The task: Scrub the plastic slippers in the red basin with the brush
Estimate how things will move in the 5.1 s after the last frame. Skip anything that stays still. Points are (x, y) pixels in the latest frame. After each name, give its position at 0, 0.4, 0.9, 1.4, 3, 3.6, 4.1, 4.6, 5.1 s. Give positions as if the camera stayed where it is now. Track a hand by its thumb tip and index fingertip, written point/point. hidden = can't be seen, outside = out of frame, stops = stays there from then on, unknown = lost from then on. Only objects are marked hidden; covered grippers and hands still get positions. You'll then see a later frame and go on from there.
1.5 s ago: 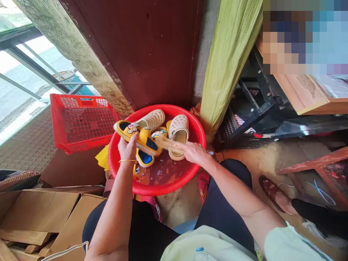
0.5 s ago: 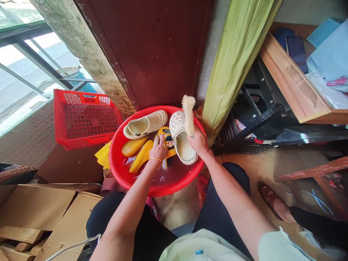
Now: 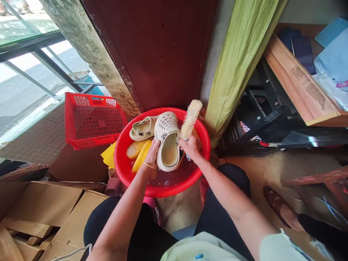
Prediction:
scrubbing brush: (190, 120) (162, 140) (174, 129) (162, 151) (190, 132) (190, 127) (194, 119) (170, 132) (161, 127)
cream perforated clog: (167, 141) (159, 141) (157, 148) (143, 133) (137, 143) stops
yellow cartoon slipper with teal insole: (168, 136) (168, 136) (168, 136) (168, 136) (168, 136) (168, 136) (168, 136) (157, 138) (150, 138)
left hand: (159, 139)/(162, 135) (161, 149)/(156, 141) (152, 146)/(153, 141) (134, 135)/(141, 135) (134, 150)/(121, 138) (156, 155)/(149, 151) (160, 155)/(157, 150) (163, 140)/(165, 140) (154, 145)/(150, 136)
right hand: (179, 139)/(179, 135) (179, 145)/(170, 135) (184, 140)/(180, 130) (176, 163)/(167, 151) (188, 146)/(195, 131) (189, 145)/(195, 129) (188, 139)/(197, 121) (170, 144)/(168, 141) (176, 138)/(170, 130)

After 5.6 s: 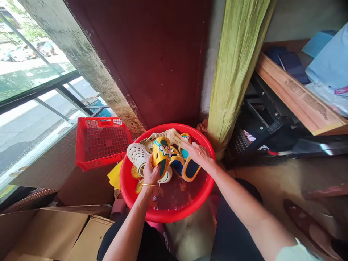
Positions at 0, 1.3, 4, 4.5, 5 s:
scrubbing brush: (177, 139) (163, 158) (156, 162) (171, 154) (174, 147)
yellow cartoon slipper with teal insole: (161, 155) (143, 145) (145, 150) (161, 149) (153, 147)
left hand: (161, 164)/(158, 155) (151, 151)/(144, 146) (136, 150)/(148, 145) (162, 154)/(161, 146) (157, 151)/(151, 144)
right hand: (186, 149)/(180, 142) (181, 169)/(170, 162) (173, 169)/(164, 158) (174, 158)/(170, 160) (185, 159)/(179, 150)

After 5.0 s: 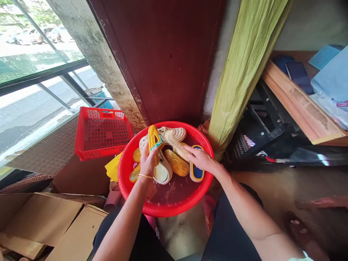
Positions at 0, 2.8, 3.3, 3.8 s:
scrubbing brush: (175, 145) (188, 148) (183, 149) (171, 146)
yellow cartoon slipper with teal insole: (155, 143) (179, 159) (177, 163) (185, 153)
left hand: (158, 147)/(153, 140) (180, 166)/(174, 156) (181, 170)/(177, 159) (157, 155)/(152, 152)
right hand: (185, 157)/(179, 149) (196, 161)/(191, 152) (191, 162)/(189, 153) (182, 158)/(177, 147)

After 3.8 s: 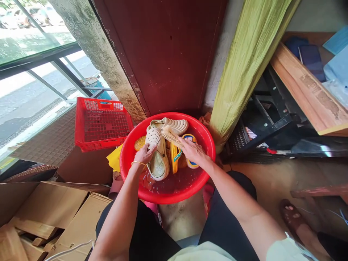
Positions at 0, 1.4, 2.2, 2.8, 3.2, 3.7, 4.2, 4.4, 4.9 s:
scrubbing brush: (172, 138) (170, 147) (168, 135) (161, 147) (161, 147) (158, 145) (155, 135) (163, 129) (166, 136)
cream perforated clog: (157, 152) hidden (165, 154) (164, 169) stops
plain yellow slipper: (141, 163) (141, 163) (141, 163) (149, 166) (151, 159) (144, 142) (152, 147) (157, 145) (152, 147)
right hand: (183, 149)/(178, 138) (182, 155)/(174, 148) (174, 149)/(171, 136) (172, 159)/(167, 147) (171, 159)/(166, 146) (172, 160)/(164, 149) (175, 150)/(162, 142) (174, 146)/(167, 136) (177, 151)/(171, 142)

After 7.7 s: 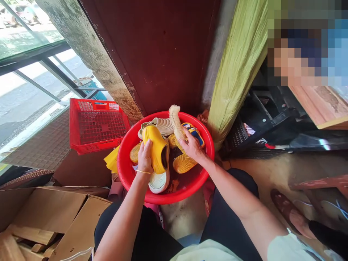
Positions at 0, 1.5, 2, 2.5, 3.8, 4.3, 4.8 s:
scrubbing brush: (176, 123) (170, 139) (167, 142) (167, 150) (166, 148) (169, 146) (159, 144)
plain yellow slipper: (136, 153) (136, 153) (144, 147) (139, 145) (175, 143) (168, 147) (171, 144)
right hand: (180, 140)/(180, 126) (177, 150)/(175, 140) (175, 153)/(172, 143) (178, 158)/(169, 151) (180, 156)/(172, 149) (183, 157)/(174, 148) (173, 156)/(166, 146)

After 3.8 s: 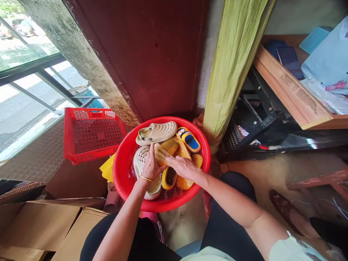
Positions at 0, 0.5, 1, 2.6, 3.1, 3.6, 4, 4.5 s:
scrubbing brush: (162, 154) (165, 151) (154, 150) (174, 150) (176, 145) (160, 156) (162, 150) (180, 146)
plain yellow slipper: (167, 149) (162, 154) (164, 151) (168, 165) (167, 157) stops
left hand: (168, 164)/(152, 143) (160, 169)/(150, 148) (166, 161)/(146, 142) (163, 178)/(158, 157) (161, 167)/(157, 156) unknown
right hand: (175, 161)/(168, 154) (179, 162)/(170, 154) (168, 161)/(161, 152) (184, 160)/(174, 151) (186, 157)/(177, 149) (179, 164)/(167, 156) (180, 161)/(170, 153) (186, 158)/(179, 149)

